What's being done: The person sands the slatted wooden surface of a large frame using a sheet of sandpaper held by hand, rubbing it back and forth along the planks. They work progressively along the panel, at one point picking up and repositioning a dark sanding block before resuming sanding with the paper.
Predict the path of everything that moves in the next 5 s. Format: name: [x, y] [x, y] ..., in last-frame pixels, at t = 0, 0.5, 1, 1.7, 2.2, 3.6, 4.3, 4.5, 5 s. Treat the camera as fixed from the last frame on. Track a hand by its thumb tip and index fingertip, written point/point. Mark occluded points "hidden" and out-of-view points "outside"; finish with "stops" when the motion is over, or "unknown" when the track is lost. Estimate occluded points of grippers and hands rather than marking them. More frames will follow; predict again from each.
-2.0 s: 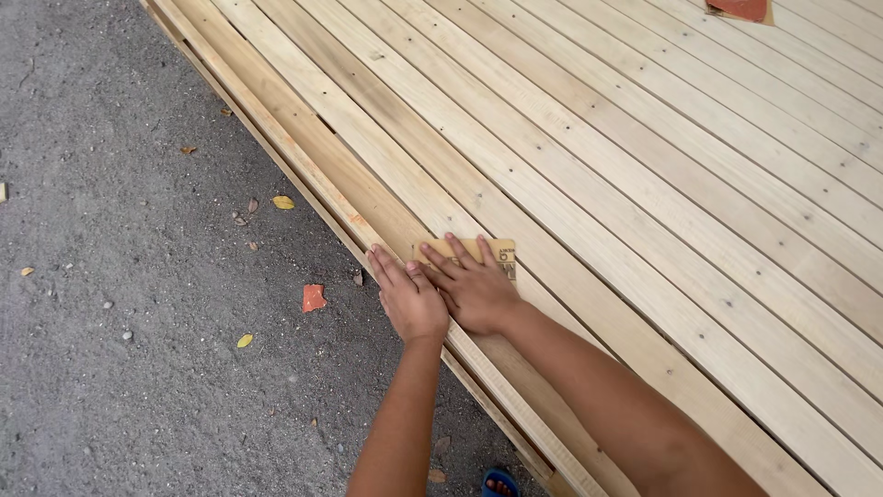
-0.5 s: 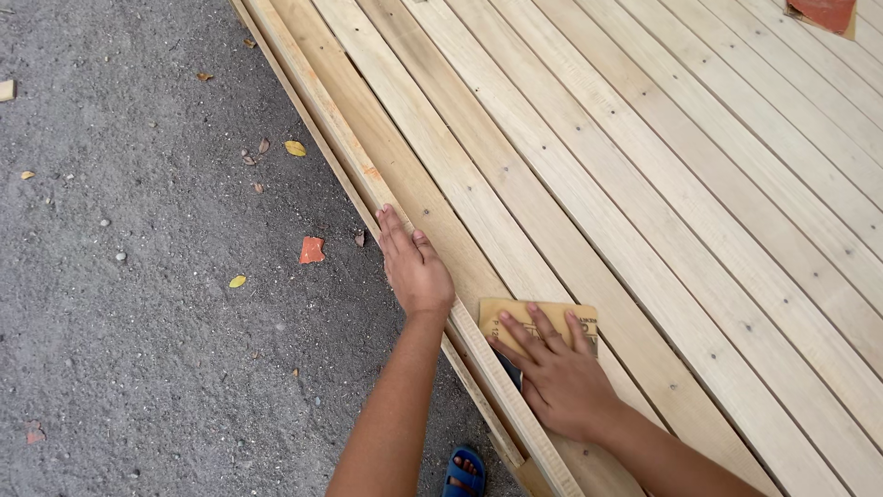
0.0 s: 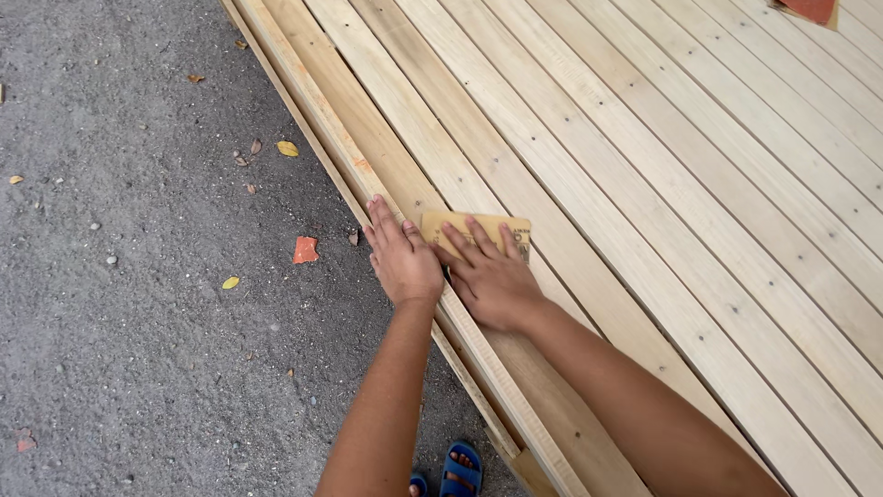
tan sandpaper sheet with a black abrasive side: [477, 243] [481, 229] [552, 332] [481, 235] [514, 278] [560, 356] [493, 250] [576, 373] [460, 203]
left hand: [406, 219]/[375, 192] [411, 219]/[378, 192] [407, 224]/[372, 209] [405, 237]/[375, 225] [408, 243]/[379, 231] [403, 238]/[373, 224] stops
right hand: [448, 277]/[430, 243] [440, 261]/[435, 215] [515, 367]/[512, 315] [433, 264]/[431, 216] [439, 287]/[428, 239] [487, 355]/[486, 298] [418, 249]/[423, 196] [502, 374]/[501, 314] [387, 192]/[400, 145]

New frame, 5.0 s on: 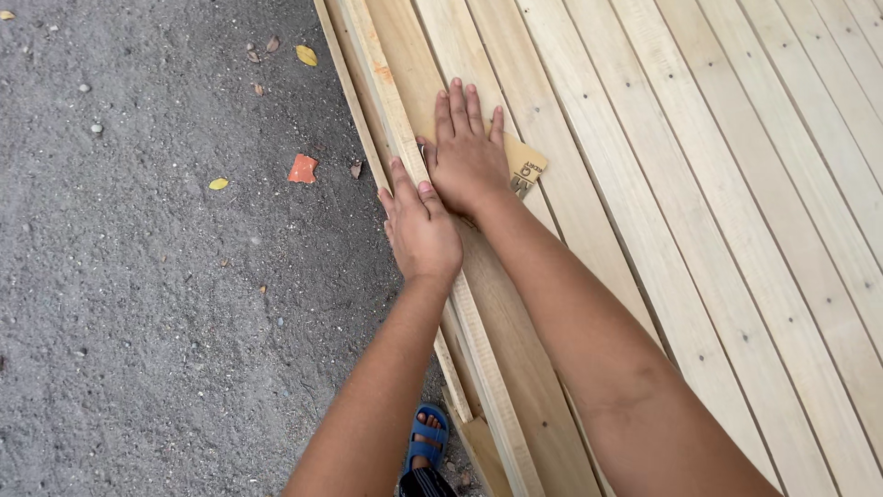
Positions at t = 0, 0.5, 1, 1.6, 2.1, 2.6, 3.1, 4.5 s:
tan sandpaper sheet with a black abrasive side: [493, 163] [542, 259] [565, 332] [522, 216] [548, 278] [567, 305] [571, 314] [554, 321]
left hand: [425, 183]/[392, 161] [430, 178]/[396, 151] [432, 180]/[402, 154] [438, 185]/[403, 160] [461, 237]/[422, 205] [474, 245]/[433, 208] [479, 245]/[436, 205] [424, 168]/[392, 144]
right hand: [415, 131]/[441, 78] [467, 248]/[476, 184] [490, 317]/[505, 254] [440, 195]/[472, 142] [479, 259]/[503, 211] [496, 286]/[515, 236] [500, 290]/[520, 239] [481, 318]/[489, 259]

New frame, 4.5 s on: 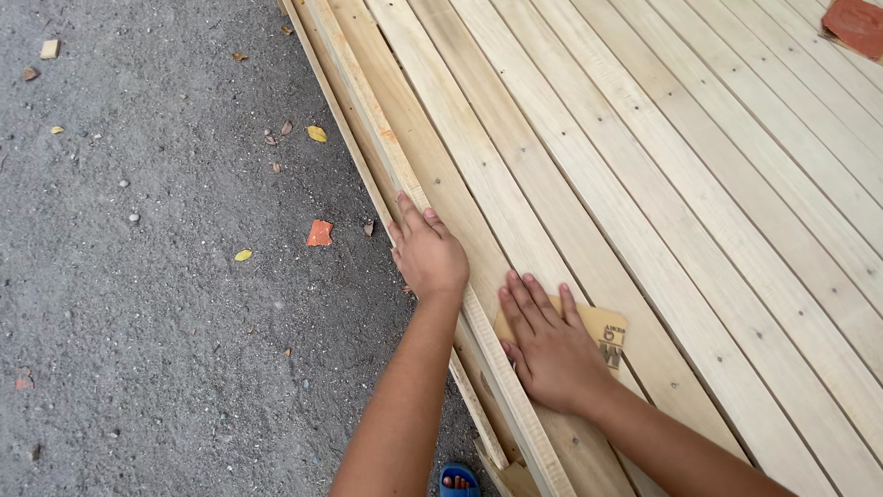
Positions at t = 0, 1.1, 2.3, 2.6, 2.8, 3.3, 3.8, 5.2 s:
tan sandpaper sheet with a black abrasive side: [568, 333] [492, 184] [543, 292] [484, 180] [441, 105] [501, 231] [401, 57] [449, 127]
left hand: [430, 209]/[400, 192] [427, 209]/[397, 192] [413, 184]/[383, 163] [386, 152]/[363, 138] [379, 131]/[352, 115] [367, 90]/[344, 76] [361, 99]/[336, 79] [366, 97]/[343, 77]
right hand: [498, 339]/[498, 281] [423, 166]/[443, 122] [479, 299]/[479, 247] [424, 181]/[427, 140] [376, 90]/[386, 56] [446, 240]/[447, 193] [346, 47]/[350, 18] [394, 141]/[394, 96]

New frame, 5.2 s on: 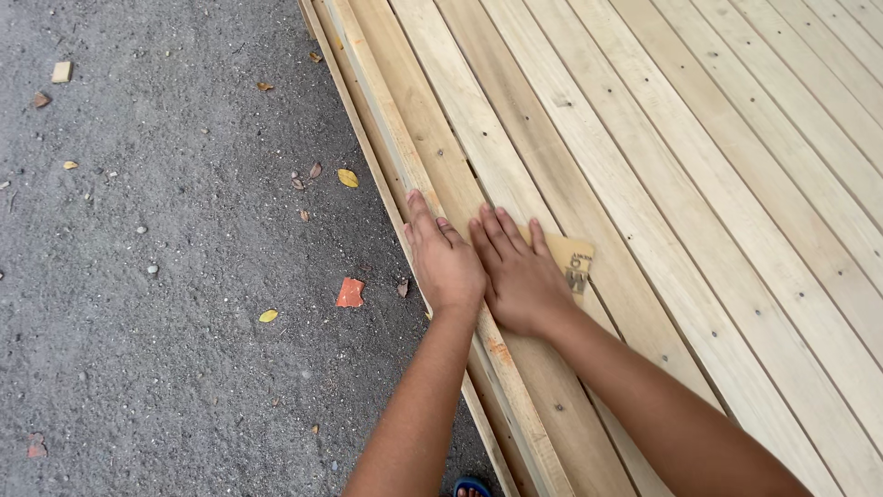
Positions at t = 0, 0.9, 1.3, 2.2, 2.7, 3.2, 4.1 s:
tan sandpaper sheet with a black abrasive side: [541, 261] [521, 231] [568, 333] [549, 348] [501, 246] [518, 275] [479, 198]
right hand: [472, 273]/[472, 214] [456, 240]/[451, 190] [505, 345]/[485, 291] [521, 357]/[492, 313] [459, 252]/[446, 217] [471, 274]/[460, 228] [429, 190]/[419, 154]

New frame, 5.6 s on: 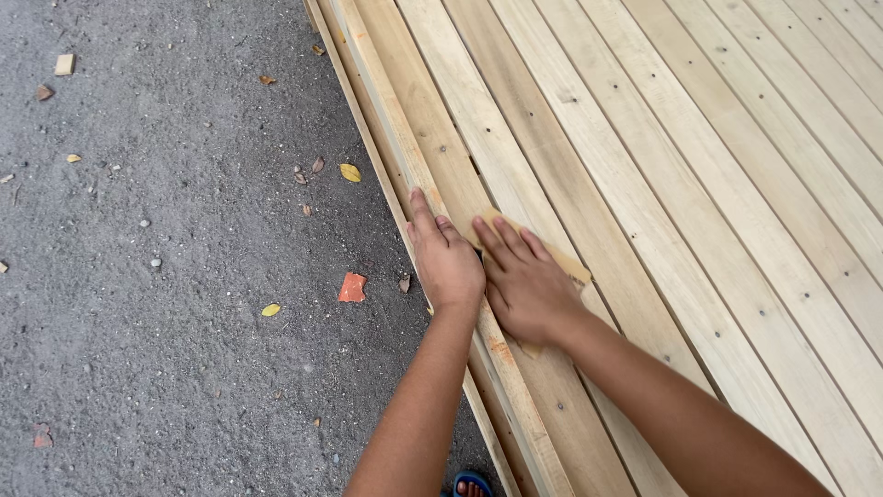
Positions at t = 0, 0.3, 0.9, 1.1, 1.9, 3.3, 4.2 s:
tan sandpaper sheet with a black abrasive side: [531, 275] [499, 212] [486, 185] [494, 202] [492, 203] [625, 463] [594, 410]
left hand: [440, 219]/[414, 189] [436, 212]/[410, 183] [441, 207]/[400, 182] [437, 206]/[397, 181] [436, 209]/[396, 181] [535, 402]/[495, 356] [532, 400]/[492, 354]
right hand: [480, 281]/[471, 237] [450, 221]/[444, 180] [424, 189]/[416, 141] [435, 216]/[426, 159] [437, 206]/[425, 151] [565, 467]/[552, 404] [536, 424]/[525, 361]

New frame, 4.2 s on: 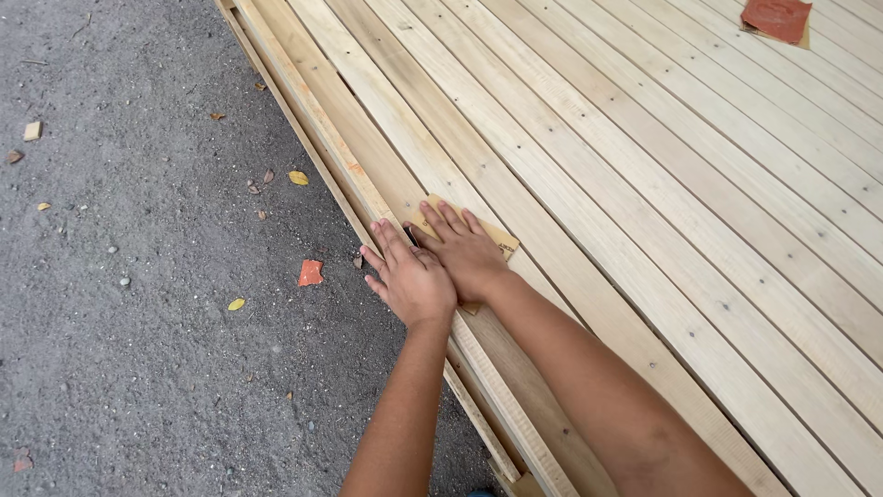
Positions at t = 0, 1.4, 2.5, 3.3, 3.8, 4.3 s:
tan sandpaper sheet with a black abrasive side: [464, 246] [391, 141] [450, 218] [440, 205] [353, 94] [445, 211]
left hand: [417, 250]/[381, 222] [359, 163]/[331, 144] [343, 147]/[319, 127] stops
right hand: [418, 261]/[406, 220] [345, 154]/[338, 124] [411, 235]/[395, 206] [406, 224]/[398, 202] [309, 92]/[304, 75] [414, 234]/[393, 204]

